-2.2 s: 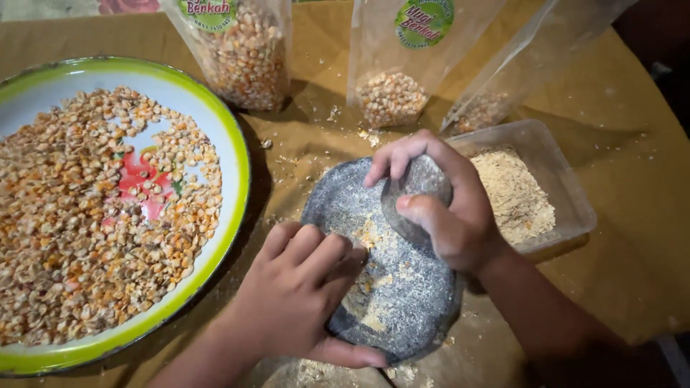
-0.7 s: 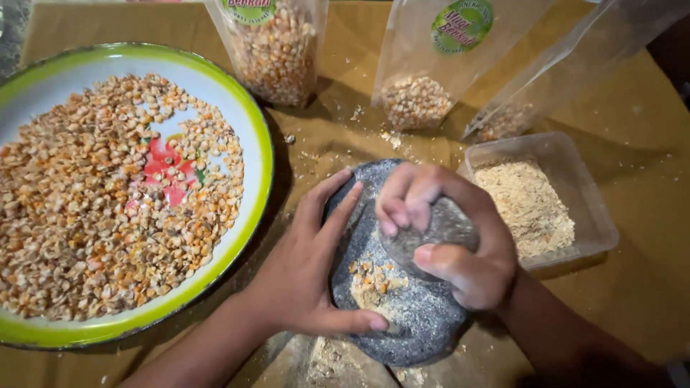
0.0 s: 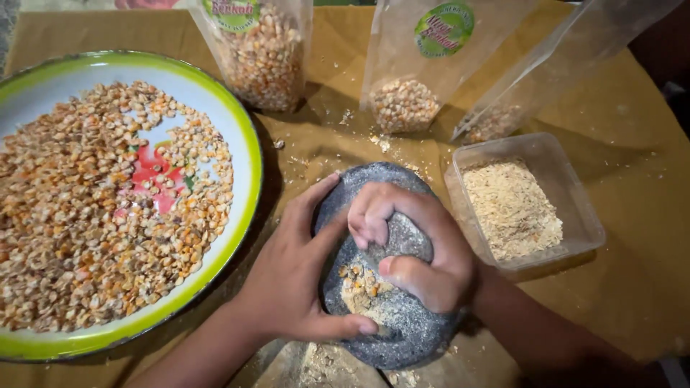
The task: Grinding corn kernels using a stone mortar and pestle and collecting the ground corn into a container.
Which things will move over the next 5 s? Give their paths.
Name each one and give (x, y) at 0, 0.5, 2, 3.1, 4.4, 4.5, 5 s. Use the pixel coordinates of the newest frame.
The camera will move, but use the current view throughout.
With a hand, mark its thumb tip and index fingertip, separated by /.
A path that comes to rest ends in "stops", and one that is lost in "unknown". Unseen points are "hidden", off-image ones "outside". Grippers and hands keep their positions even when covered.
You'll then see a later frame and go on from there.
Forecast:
round grey stone pestle: (399, 244) (409, 244) (418, 237) (421, 237) (407, 239) (411, 237) (422, 232)
left hand: (374, 332)/(363, 213) (375, 350)/(373, 257) (381, 354)/(357, 281) (381, 348)/(357, 284) (388, 357)/(359, 282) (387, 369)/(367, 290) (385, 383)/(372, 280)
right hand: (384, 267)/(381, 247) (390, 261)/(394, 241) (406, 263)/(403, 243) (406, 263)/(408, 241) (391, 263)/(393, 242) (394, 259)/(399, 240) (418, 246)/(418, 227)

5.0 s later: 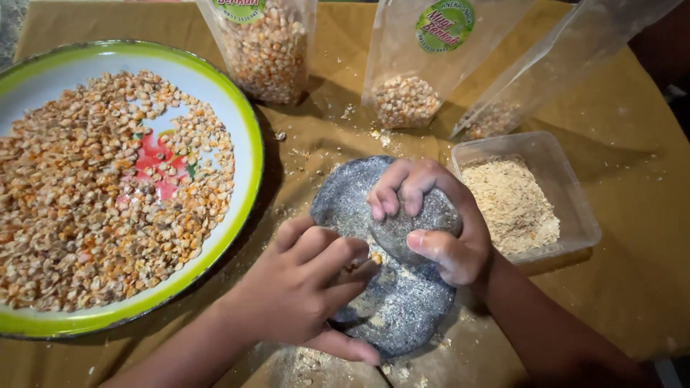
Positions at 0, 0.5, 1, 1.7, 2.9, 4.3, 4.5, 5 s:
round grey stone pestle: (416, 223) (412, 223) (417, 249) (413, 254) (427, 237) (437, 246) (415, 249) (422, 253)
left hand: (377, 371)/(368, 271) (379, 376)/(367, 260) (376, 375)/(358, 280) (377, 381)/(353, 274) (374, 385)/(359, 257) (370, 383)/(355, 262) (369, 386)/(347, 267) outside/(344, 269)
right hand: (412, 237)/(413, 218) (405, 240)/(401, 215) (400, 269)/(415, 251) (397, 276)/(409, 261) (418, 257)/(420, 238) (429, 270)/(440, 255) (403, 274)/(410, 255) (405, 276)/(421, 265)

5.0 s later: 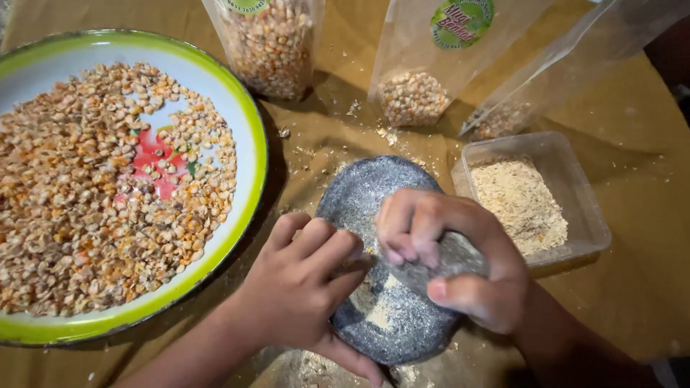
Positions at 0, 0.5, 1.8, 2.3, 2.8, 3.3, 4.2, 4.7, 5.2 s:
round grey stone pestle: (440, 262) (448, 244) (436, 238) (438, 229) (443, 230) (419, 270) (437, 209) (415, 214) (401, 213)
left hand: outside/(351, 271) (382, 387)/(357, 270) (384, 387)/(347, 282) (384, 385)/(369, 271) outside/(372, 246) (384, 383)/(350, 295) outside/(373, 241) (370, 387)/(374, 246) (357, 378)/(358, 193)
right hand: (423, 286)/(438, 273) (438, 264)/(449, 251) (423, 263)/(427, 245) (437, 240)/(435, 227) (424, 241)/(435, 231) (391, 281)/(406, 270) (432, 197)/(427, 184) (392, 188)/(389, 186) (376, 200)/(382, 196)

